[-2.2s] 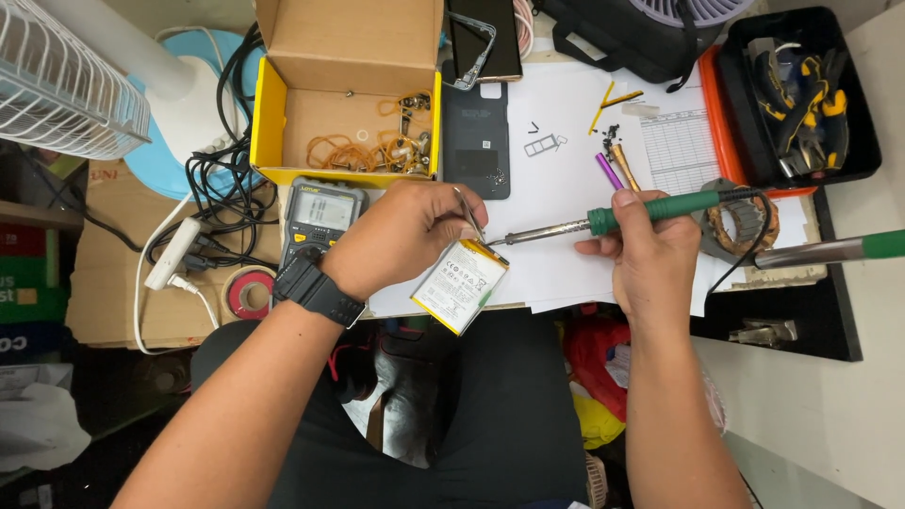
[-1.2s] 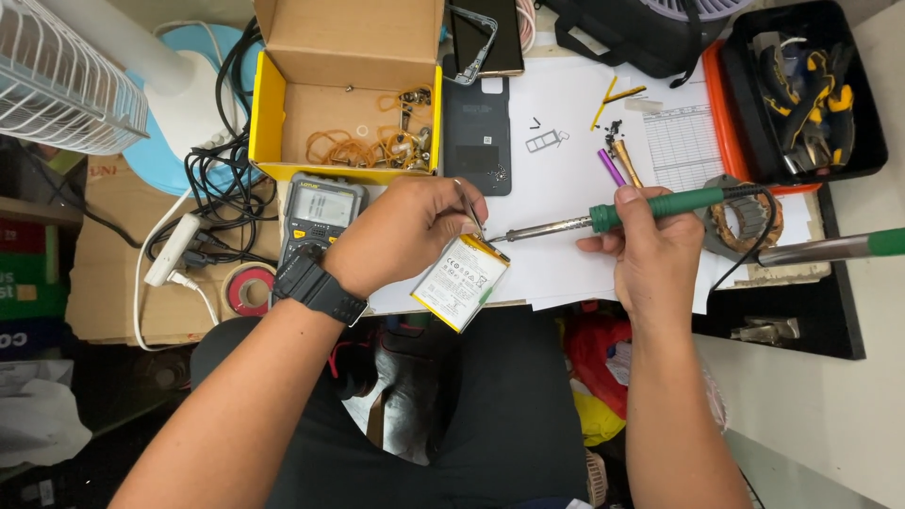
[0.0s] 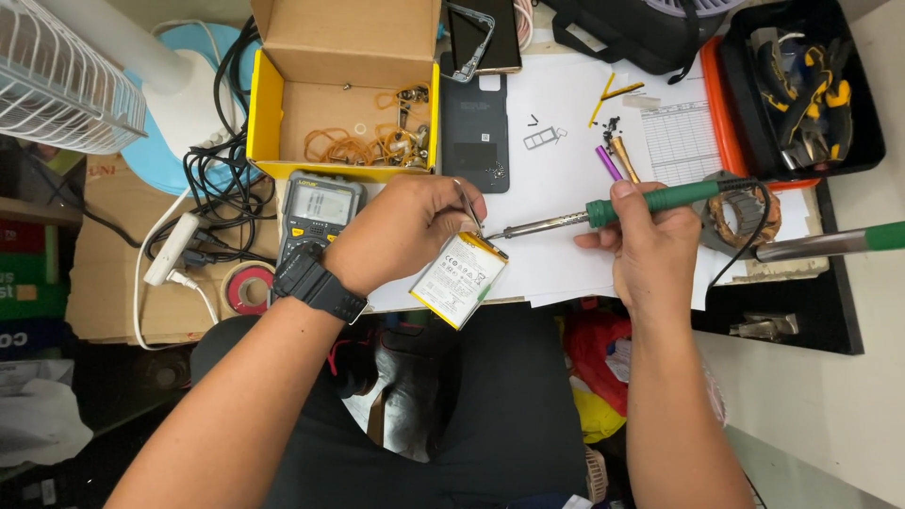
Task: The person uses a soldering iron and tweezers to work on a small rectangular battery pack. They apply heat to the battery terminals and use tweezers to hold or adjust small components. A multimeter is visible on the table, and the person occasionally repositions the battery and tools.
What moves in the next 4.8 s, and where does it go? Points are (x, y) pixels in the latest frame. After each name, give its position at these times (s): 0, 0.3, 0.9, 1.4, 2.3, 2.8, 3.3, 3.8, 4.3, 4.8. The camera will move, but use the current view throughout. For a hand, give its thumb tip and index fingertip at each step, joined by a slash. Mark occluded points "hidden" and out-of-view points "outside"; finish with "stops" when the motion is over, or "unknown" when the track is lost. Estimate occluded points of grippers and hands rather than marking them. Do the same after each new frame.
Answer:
green-handled soldering iron: (618, 208) (618, 208) (617, 209) (617, 208) (618, 208) (630, 211) (678, 246) (761, 315) (704, 307) (580, 204)
metal tweezers: (468, 206) (468, 206) (468, 207) (467, 207) (467, 206) (467, 203) (473, 194) (586, 217) (608, 226) (608, 226)
left hand: (474, 217)/(474, 222) (472, 217)/(471, 224) (472, 215)/(475, 221) (470, 217)/(471, 224) (473, 218)/(469, 224) (471, 213)/(467, 220) (472, 206)/(474, 197) (568, 221)/(566, 211) (426, 267)/(439, 249) (460, 328)/(456, 258)
right hand: (621, 182)/(619, 200) (621, 182)/(619, 199) (624, 183)/(621, 198) (621, 180)/(619, 198) (622, 182)/(622, 197) (639, 183)/(636, 202) (708, 222)/(695, 230) (779, 317)/(783, 310) (683, 321)/(704, 296) (568, 236)/(555, 213)

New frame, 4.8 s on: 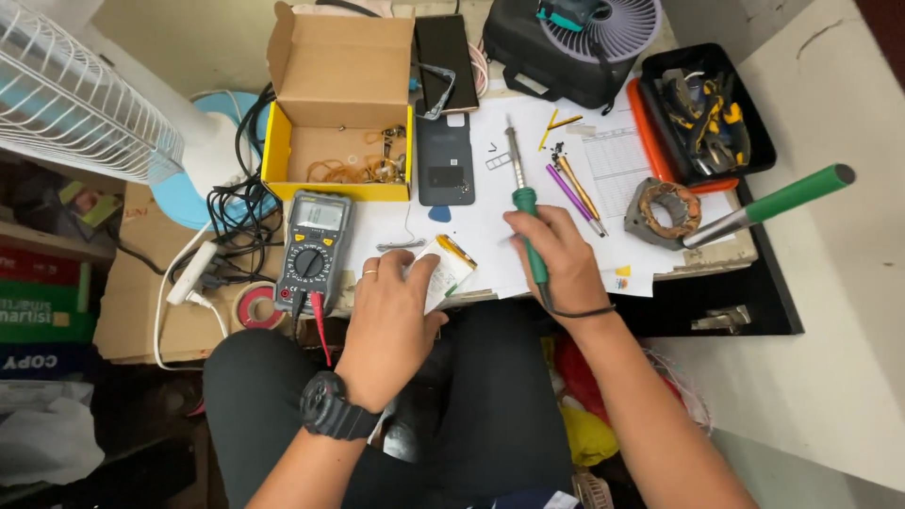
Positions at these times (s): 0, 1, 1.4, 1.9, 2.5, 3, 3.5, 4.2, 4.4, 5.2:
green-handled soldering iron: (526, 209) (603, 283) (618, 284) (618, 283) (605, 274) (616, 281) (597, 277) (588, 284) (586, 289) (580, 289)
small coil of solder wire: (400, 245) (409, 246) (447, 240) (435, 239) (411, 239) (432, 246) (427, 255) (428, 261) (428, 263) (435, 253)
left hand: (436, 320)/(429, 259) (390, 257)/(392, 253) (427, 251)/(446, 245) (435, 301)/(436, 239) (442, 266)/(415, 235) (447, 241)/(449, 240) (440, 244)/(445, 245) (441, 251)/(444, 256) (441, 253)/(442, 259) (445, 250)/(446, 251)
right hand: (521, 237)/(506, 216) (612, 285)/(609, 271) (631, 284)/(626, 274) (630, 280)/(627, 273) (615, 266)/(606, 263) (636, 270)/(626, 276) (600, 279)/(607, 269) (584, 284)/(598, 279) (579, 287)/(594, 283) (574, 286)/(589, 285)

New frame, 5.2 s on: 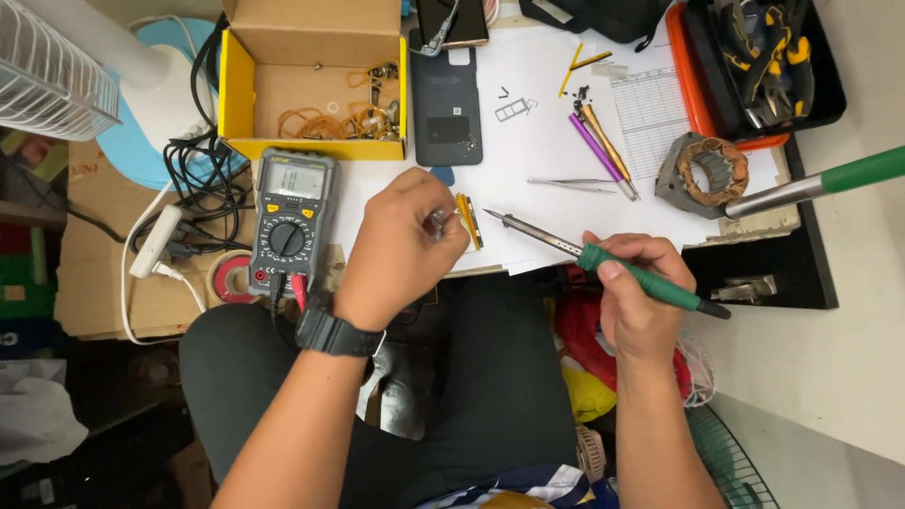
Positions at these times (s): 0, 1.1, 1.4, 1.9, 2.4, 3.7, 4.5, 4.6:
green-handled soldering iron: (605, 263) (596, 265) (595, 265) (596, 264) (597, 266) (682, 305) (608, 295) (607, 296)
metal tweezers: (570, 182) (570, 182) (570, 182) (570, 182) (570, 182) (521, 121) (427, 204) (431, 206)
small coil of solder wire: (437, 221) (442, 214) (442, 213) (440, 213) (386, 196) hidden hidden hidden
left hand: (449, 218)/(451, 220) (450, 218)/(447, 230) (450, 218)/(447, 228) (448, 216)/(447, 226) (401, 190)/(400, 192) (451, 146)/(460, 150) (441, 208)/(437, 198) (450, 212)/(448, 202)
right hand: (598, 260)/(615, 258) (587, 258)/(602, 257) (587, 258)/(602, 256) (590, 258)/(604, 257) (589, 260)/(605, 259) (692, 326)/(698, 304) (598, 297)/(617, 294) (602, 297)/(620, 296)

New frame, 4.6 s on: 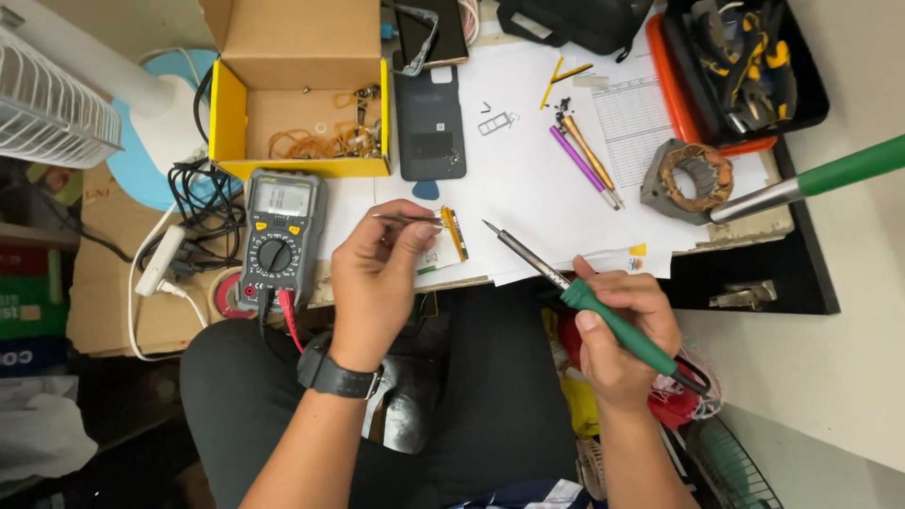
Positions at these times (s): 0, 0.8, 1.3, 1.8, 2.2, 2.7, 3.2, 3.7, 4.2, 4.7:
green-handled soldering iron: (587, 303) (557, 307) (554, 305) (552, 304) (555, 307) (560, 300) (577, 297) (585, 297) (578, 285) (564, 291)
right hand: (581, 304)/(600, 302) (554, 309)/(573, 307) (550, 308)/(567, 306) (546, 309)/(563, 305) (551, 311)/(568, 307) (556, 300)/(571, 298) (585, 307)/(603, 295) (567, 306)/(599, 303) (570, 284)/(597, 287) (558, 291)/(582, 294)

